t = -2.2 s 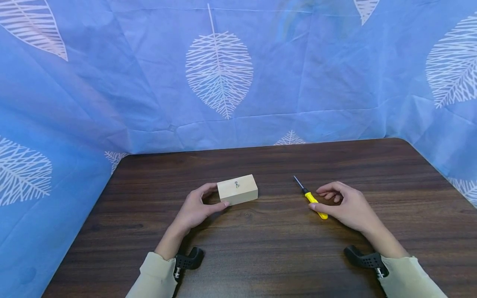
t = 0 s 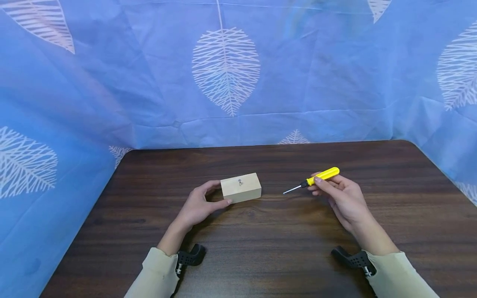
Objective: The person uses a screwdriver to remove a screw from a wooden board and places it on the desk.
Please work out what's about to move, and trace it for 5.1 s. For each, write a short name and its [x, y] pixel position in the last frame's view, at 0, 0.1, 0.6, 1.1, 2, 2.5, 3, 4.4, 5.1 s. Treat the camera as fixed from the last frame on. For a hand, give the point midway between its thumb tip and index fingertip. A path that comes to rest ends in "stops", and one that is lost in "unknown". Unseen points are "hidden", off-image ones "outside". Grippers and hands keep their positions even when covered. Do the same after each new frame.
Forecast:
yellow-handled screwdriver: [313, 180] [308, 176] [280, 163] [271, 160] [255, 160] [250, 161] [249, 162] [236, 158] [238, 157]
right hand: [319, 178] [313, 175] [285, 159] [276, 156] [258, 159] [252, 162] [251, 163] [238, 160] [240, 162]

